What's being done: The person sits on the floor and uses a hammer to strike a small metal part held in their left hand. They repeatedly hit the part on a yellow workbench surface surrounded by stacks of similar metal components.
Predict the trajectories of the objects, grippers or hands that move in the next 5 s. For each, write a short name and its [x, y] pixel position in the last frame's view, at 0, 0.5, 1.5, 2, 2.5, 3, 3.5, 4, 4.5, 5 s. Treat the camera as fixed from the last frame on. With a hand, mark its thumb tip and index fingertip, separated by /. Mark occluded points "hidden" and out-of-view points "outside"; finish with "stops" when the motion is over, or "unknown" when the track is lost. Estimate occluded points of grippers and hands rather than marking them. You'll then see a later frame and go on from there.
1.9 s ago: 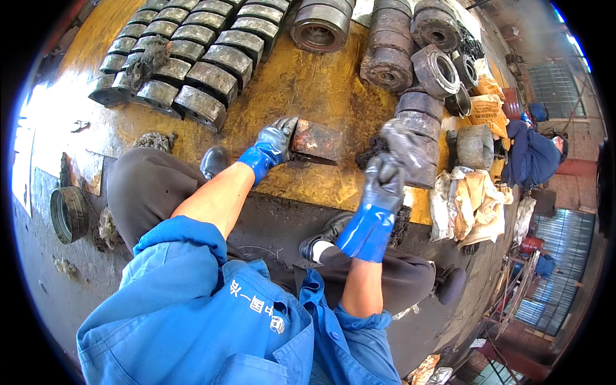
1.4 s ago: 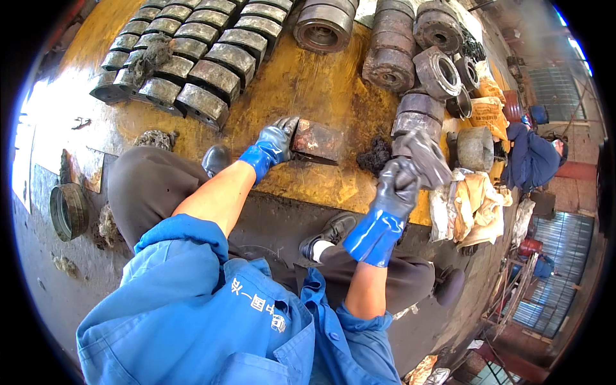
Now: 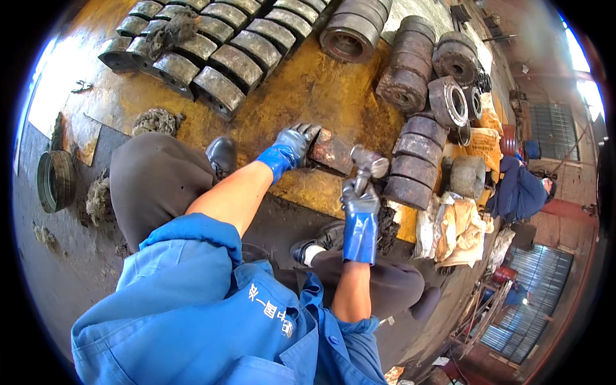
short steel hammer: [367, 168] [345, 144] [363, 139] [374, 145] [357, 155] [360, 147] [358, 166] [351, 168] [353, 158] [367, 162]
left hand: [312, 163]/[317, 127] [318, 167]/[323, 129] [321, 165]/[328, 131] [321, 163]/[326, 132] [326, 165]/[331, 133] [322, 163]/[328, 130] [326, 167]/[330, 132] [327, 167]/[333, 132] [324, 164]/[329, 131] [323, 163]/[328, 129]
right hand: [346, 185]/[348, 186] [342, 163]/[352, 162] [360, 160]/[369, 161] [359, 158]/[367, 162] [362, 173]/[366, 176] [359, 166]/[367, 165] [353, 180]/[365, 180] [364, 182]/[368, 185] [360, 180]/[368, 179] [355, 183]/[361, 180]

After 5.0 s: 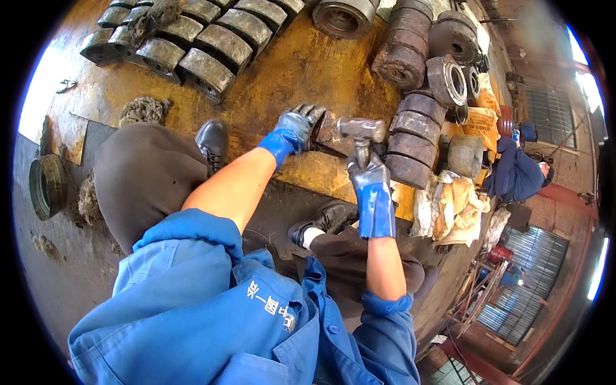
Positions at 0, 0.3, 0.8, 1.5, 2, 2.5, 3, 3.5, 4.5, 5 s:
short steel hammer: [362, 139] [343, 134] [355, 129] [355, 139] [377, 129] [382, 124] [384, 145] [376, 137] [348, 125] [348, 124]
rusty thick metal roller: [333, 135] [330, 134] [327, 131] [329, 132] [331, 133] [329, 131] [331, 133] [324, 129] [296, 118] [286, 115]
left hand: [316, 142]/[319, 106] [317, 142]/[322, 110] [313, 138]/[316, 108] [314, 144]/[317, 107] [312, 143]/[315, 107] [314, 143]/[315, 106] [309, 141]/[312, 105] [303, 139]/[305, 101] [281, 105]/[273, 81] [271, 90]/[264, 84]
right hand: [351, 161]/[357, 158] [347, 156]/[353, 158] [342, 154]/[346, 155] [342, 159]/[342, 157] [350, 150]/[352, 150] [348, 148]/[348, 145] [345, 156]/[344, 157] [352, 150]/[354, 153] [324, 127]/[314, 132] [322, 124]/[317, 131]

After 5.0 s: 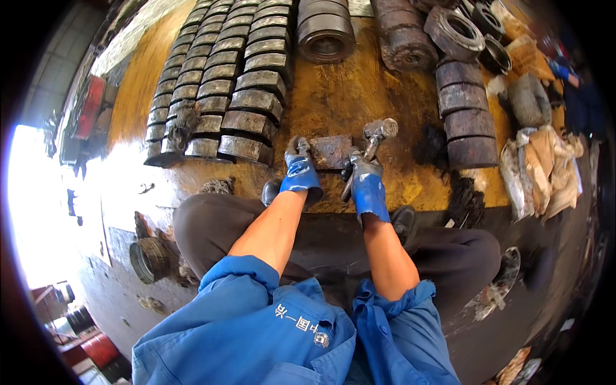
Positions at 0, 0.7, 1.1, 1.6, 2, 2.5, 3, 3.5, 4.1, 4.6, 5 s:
short steel hammer: [376, 138] [359, 154] [342, 156] [373, 150] [401, 141] [418, 158] [449, 164] [438, 163] [466, 154] [422, 153] [418, 142]
rusty thick metal roller: [330, 152] [343, 153] [361, 150] [359, 155] [371, 153] [384, 156] [413, 154] [402, 153] [387, 152] stops
left hand: [305, 137]/[299, 134] [331, 168]/[323, 154] [327, 153]/[328, 153] [332, 151]/[330, 154] [338, 150]/[334, 152] [353, 149]/[345, 150] [415, 171]/[416, 136] [383, 167]/[393, 134] [358, 163]/[362, 127] [351, 158]/[357, 130] [357, 163]/[361, 131]
right hand: [352, 149]/[351, 157] [351, 181]/[358, 179] [344, 175]/[352, 170] [371, 174]/[379, 176] [390, 172]/[394, 171] [408, 180]/[412, 186] [429, 178]/[423, 182] [419, 176]/[415, 183] [442, 158]/[439, 154] [406, 180]/[409, 177] [391, 170]/[393, 165]

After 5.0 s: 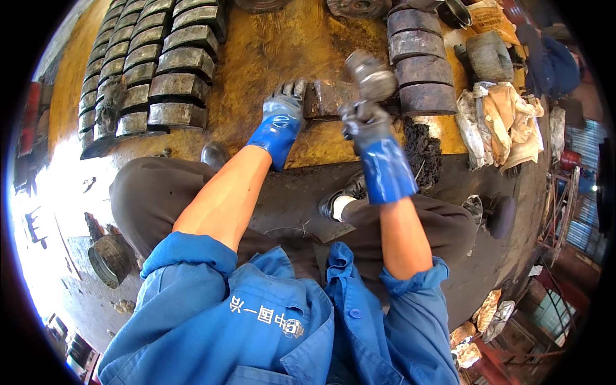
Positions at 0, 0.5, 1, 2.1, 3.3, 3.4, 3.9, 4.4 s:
short steel hammer: [370, 85] [361, 110] [348, 85] [364, 76] [316, 103] [328, 89] [303, 99] [306, 94]
rusty thick metal roller: [329, 99] [328, 99] [325, 100] [323, 101] [301, 104] [303, 102] [297, 105] [295, 103]
left hand: [298, 113]/[301, 78] [299, 117]/[302, 79] [304, 120]/[302, 80] [299, 121]/[293, 83] [288, 122]/[273, 86] [286, 124]/[271, 88] stops
right hand: [339, 116]/[341, 111] [345, 141]/[344, 143] [341, 113]/[344, 117] [349, 112]/[350, 111] [304, 136]/[305, 140] [308, 131]/[305, 134] [291, 139]/[285, 142] [289, 140]/[286, 140]

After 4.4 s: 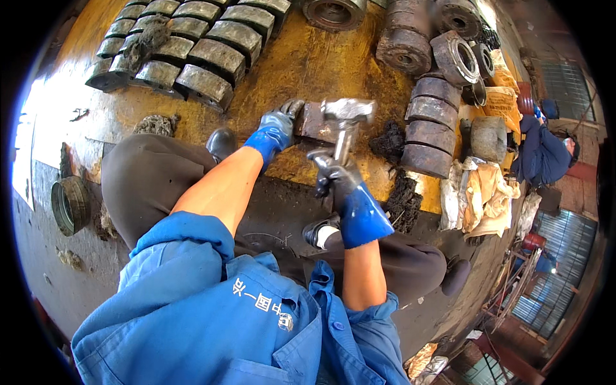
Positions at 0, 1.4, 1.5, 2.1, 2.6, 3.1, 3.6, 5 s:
short steel hammer: [346, 124] [369, 100] [377, 99] [438, 121] [418, 137] [410, 140] [379, 144] [336, 136]
left hand: [302, 139]/[299, 102] [301, 140]/[297, 100] [301, 140]/[297, 101] [301, 139]/[299, 101] [297, 139]/[296, 99] [296, 139]/[294, 99] [291, 136]/[290, 99] [290, 137]/[288, 99]
right hand: [317, 158]/[312, 157] [347, 135]/[350, 135] [349, 133]/[351, 133] [386, 137]/[394, 132] [368, 154]/[371, 149] [359, 156]/[360, 152] [346, 160]/[345, 160] [314, 171]/[315, 170]

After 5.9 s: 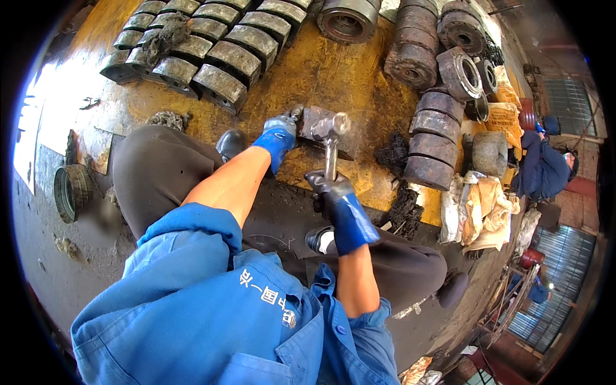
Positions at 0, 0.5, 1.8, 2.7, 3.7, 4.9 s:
short steel hammer: [331, 138] [334, 141] [455, 182] [374, 133] [340, 118] [427, 201]
rusty thick metal roller: [321, 131] [325, 130] [299, 117] [278, 110] [278, 110] hidden
left hand: [299, 139]/[298, 108] [297, 138]/[299, 102] [275, 126]/[288, 87] [256, 70]/[239, 48] outside [308, 146]/[313, 151]
right hand: [313, 172]/[312, 173] [313, 174]/[306, 174] [402, 166]/[400, 155] [339, 155]/[346, 142] [330, 134]/[323, 136] [350, 156]/[339, 144]

